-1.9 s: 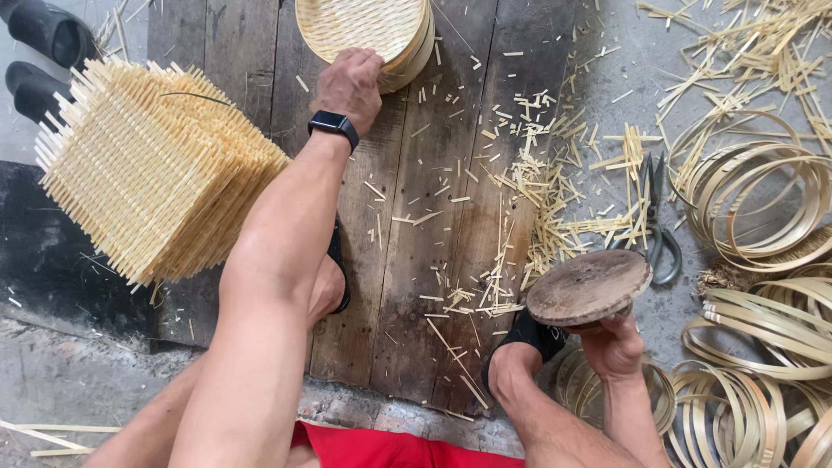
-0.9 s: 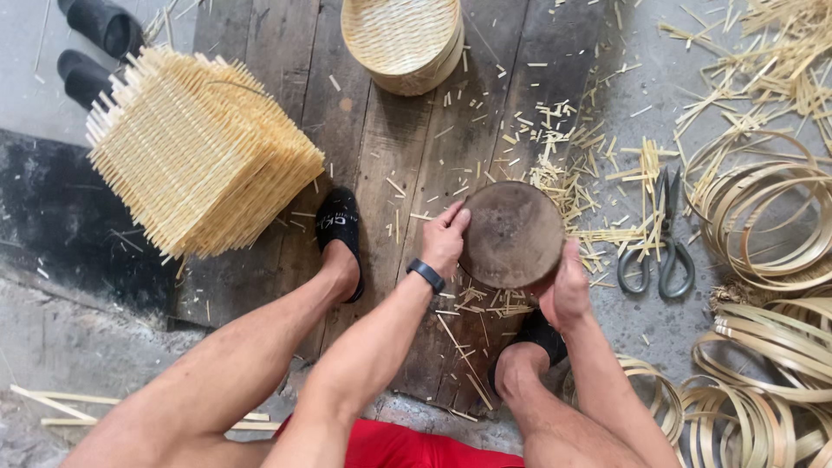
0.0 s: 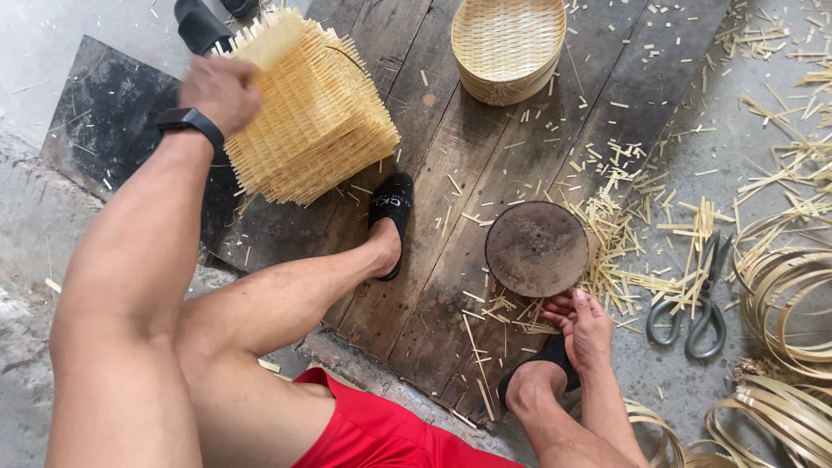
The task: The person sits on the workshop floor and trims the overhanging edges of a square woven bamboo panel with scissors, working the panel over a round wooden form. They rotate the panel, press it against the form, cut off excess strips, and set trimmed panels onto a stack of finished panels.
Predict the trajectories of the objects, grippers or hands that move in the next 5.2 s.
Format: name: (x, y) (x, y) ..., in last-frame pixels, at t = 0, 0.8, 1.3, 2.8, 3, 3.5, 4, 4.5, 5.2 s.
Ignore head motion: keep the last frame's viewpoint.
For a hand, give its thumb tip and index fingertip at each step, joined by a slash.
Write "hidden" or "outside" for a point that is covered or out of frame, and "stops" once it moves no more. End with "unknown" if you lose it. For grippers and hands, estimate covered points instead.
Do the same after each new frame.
woven bamboo panel: (263, 72) (540, 247) (529, 248) (537, 248) stops
thin bamboo hoop: hidden hidden hidden outside outside (643, 446) (617, 354) (588, 294) (554, 305)
left hand: (249, 84)/(256, 74) (495, 234)/(474, 202) (493, 222)/(474, 197) (558, 224)/(556, 204) (674, 259)/(684, 245) (642, 282)/(650, 319) (595, 223)/(592, 268) (560, 196)/(551, 226) (559, 226)/(540, 242)
right hand: (579, 294)/(567, 292) (579, 273)/(590, 264) (733, 301)/(755, 304) (831, 348)/(821, 341) (729, 345)/(715, 332) (651, 358)/(662, 335) (676, 284)/(681, 267) (721, 273)/(667, 284) (655, 276)/(646, 320)

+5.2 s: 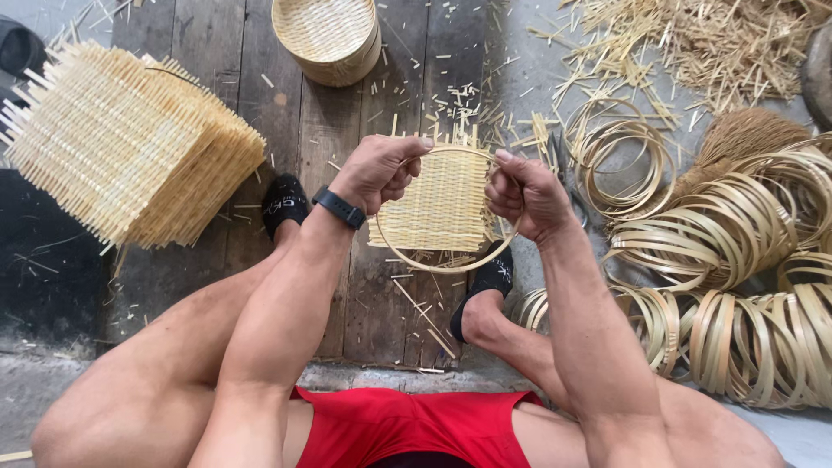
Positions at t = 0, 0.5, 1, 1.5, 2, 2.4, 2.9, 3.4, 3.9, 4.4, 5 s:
woven bamboo panel: (433, 199) (433, 199) (433, 199) (433, 199) (433, 199) (433, 199) (443, 184) (432, 195) (430, 196) (438, 198) (430, 192)
thin bamboo hoop: (446, 209) (441, 168) (429, 191) (429, 192) (429, 193) (428, 195) (434, 188) (432, 186) (432, 191) hidden hidden
large metal scissors: (559, 159) (559, 159) (559, 159) (559, 159) (559, 159) (559, 159) (559, 159) (559, 159) (559, 159) (559, 159) (556, 186)
left hand: (423, 144)/(414, 163) (375, 138)/(391, 145) (386, 187)/(382, 176) (386, 189)/(379, 183) (386, 191)/(378, 184) (385, 191)/(378, 187) (431, 149)/(434, 144) (429, 145)/(428, 146) (435, 152)/(431, 150) (413, 241)/(427, 228) (451, 205)/(426, 150)
right hand: (503, 153)/(511, 188) (499, 160)/(497, 153) (471, 192)/(474, 174) (471, 192)/(478, 182) (469, 193)/(477, 184) (471, 194)/(476, 188) (399, 230)/(404, 182) (437, 148)/(442, 143) (490, 129)/(486, 137) (562, 229)/(566, 224) (536, 227)/(536, 228)

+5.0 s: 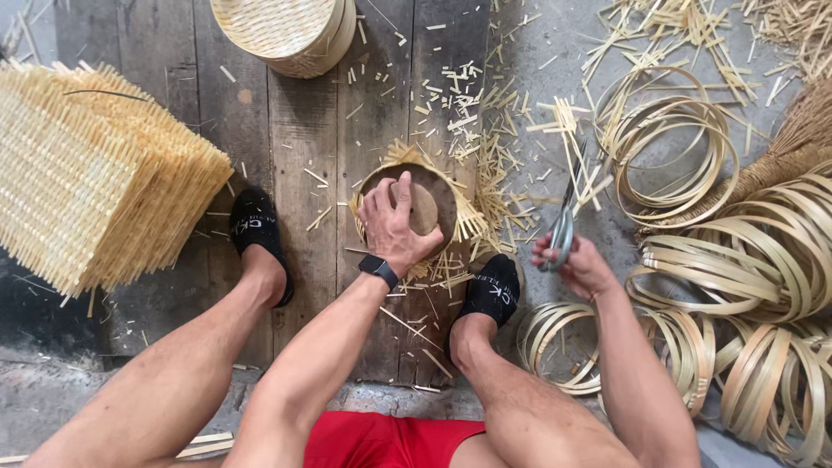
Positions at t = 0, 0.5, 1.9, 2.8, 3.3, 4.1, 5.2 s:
round wooden form: (408, 208) (412, 214) (424, 219) stops
woven bamboo panel: (416, 211) (415, 218) (423, 222) stops
large metal scissors: (567, 214) (500, 230) (489, 203) (487, 199) (489, 203) (485, 193) (500, 203)
left hand: (440, 229)/(405, 170) (441, 243)/(402, 186) (442, 249)/(428, 191) (448, 247)/(429, 185) (423, 263)/(449, 200) (427, 260)/(438, 193) (435, 254)/(449, 197)
right hand: (545, 247)/(546, 245) (490, 248)/(523, 232) (513, 231)/(527, 210) (504, 223)/(523, 203) (512, 219)/(524, 210) (510, 218)/(523, 204) (522, 215)/(536, 206)

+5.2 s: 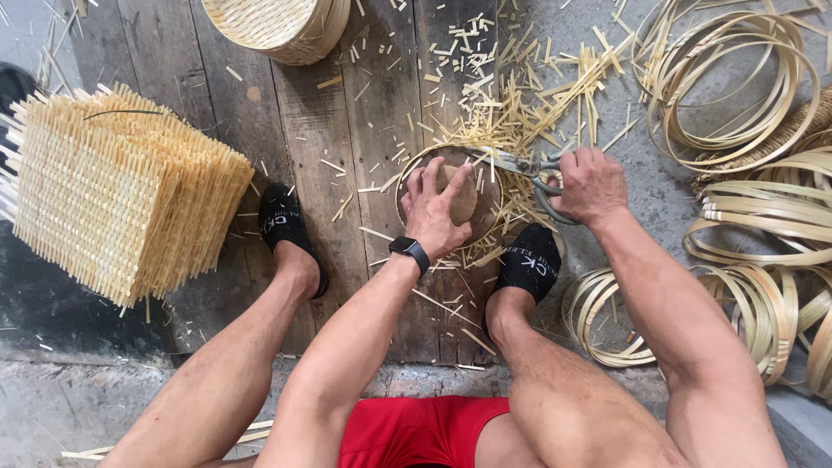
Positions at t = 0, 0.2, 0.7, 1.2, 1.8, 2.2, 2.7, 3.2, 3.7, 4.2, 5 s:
round wooden form: (450, 198) (449, 200) (446, 200) (446, 202) (467, 206) (462, 210) (454, 185) (460, 178) (479, 179) (514, 223) (427, 188)
woven bamboo panel: (450, 200) (449, 202) (446, 203) (445, 205) (463, 209) (460, 211) (455, 187) (451, 168) (469, 163) (390, 177) outside
thin bamboo hoop: (450, 200) (449, 202) (446, 203) (445, 204) (463, 208) (460, 210) (455, 185) (452, 169) (470, 165) (390, 177) outside
large metal scissors: (528, 169) (517, 165) (515, 172) (598, 138) stops
left hand: (462, 232)/(470, 169) (451, 239)/(482, 183) (455, 239)/(475, 177) (430, 149)/(418, 144) (466, 149)/(456, 144) (420, 192)/(415, 188) (437, 227)/(441, 228) (419, 217)/(416, 189) (447, 183)/(444, 155) (346, 149)/(330, 142) (267, 33)/(277, 23)
right hand: (554, 178)/(569, 167) (549, 179)/(560, 166) (552, 177)/(564, 171) (585, 188)/(632, 158) (504, 195)/(516, 193) (505, 208)/(506, 204) (493, 219)/(490, 221) (490, 210)/(502, 169) (470, 211)/(496, 178) (558, 231)/(527, 212) (511, 212)/(488, 222)

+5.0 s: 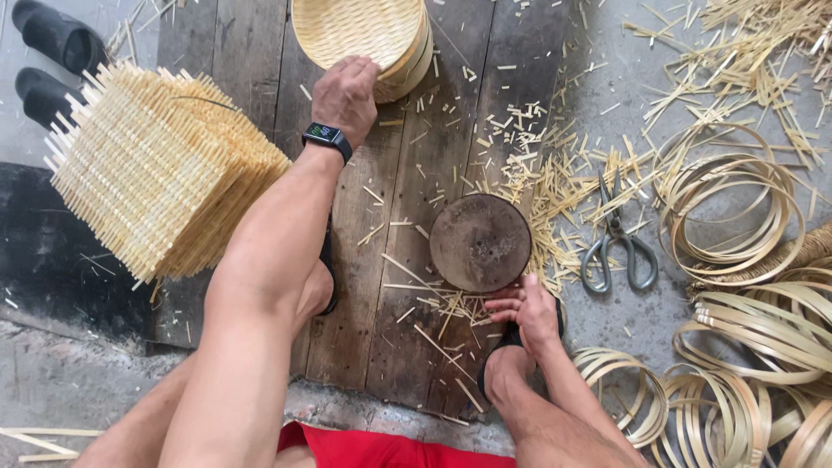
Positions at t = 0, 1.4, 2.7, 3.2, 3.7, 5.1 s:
woven bamboo panel: (137, 178) (133, 158) (458, 221) stops
thin bamboo hoop: hidden hidden hidden hidden (609, 261) (482, 293)
left hand: (366, 72)/(376, 66) (178, 223)/(144, 175) (417, 225)/(412, 213) (382, 189)/(354, 164) (590, 196)/(607, 191) (420, 186)/(397, 236)
right hand: (533, 275)/(507, 280) (487, 287)/(478, 291) (505, 239)/(515, 227) (683, 265)/(682, 263) (590, 336)/(601, 322) (605, 259)/(565, 279)

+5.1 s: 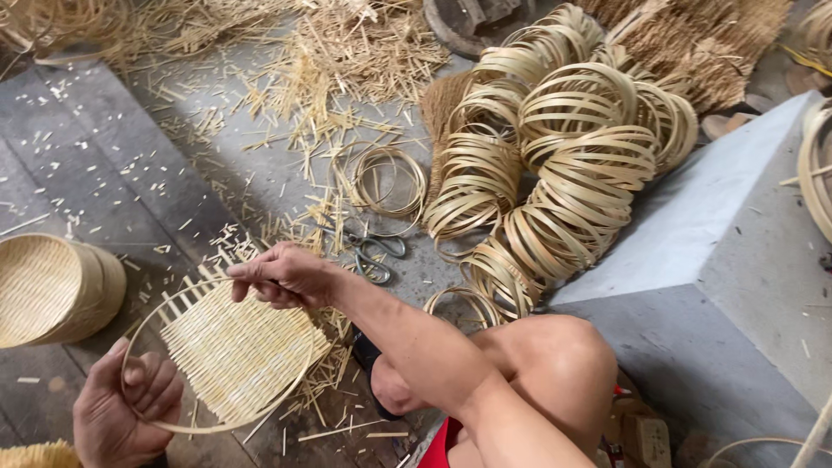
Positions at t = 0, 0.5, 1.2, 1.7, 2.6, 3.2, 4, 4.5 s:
woven bamboo panel: (244, 344) (244, 344) (244, 344) (244, 344) (244, 344) (244, 344) (233, 321) (228, 321)
thin bamboo hoop: (217, 355) (237, 339) (234, 335) (211, 337) (245, 340) (245, 340) (241, 338) (233, 341)
left hand: (114, 342)/(125, 385) (139, 332)/(136, 356) (149, 356)/(170, 378) (122, 380)/(148, 366) (199, 369)/(193, 370) (204, 371)/(194, 369) (208, 319)/(199, 310) (205, 311)/(208, 310)
right hand: (235, 271)/(240, 299) (254, 261)/(279, 280) (256, 261)/(270, 284) (256, 288)/(254, 287) (276, 304)/(276, 297) (273, 303)/(275, 295) (259, 389)/(219, 356) (223, 341)/(204, 324)

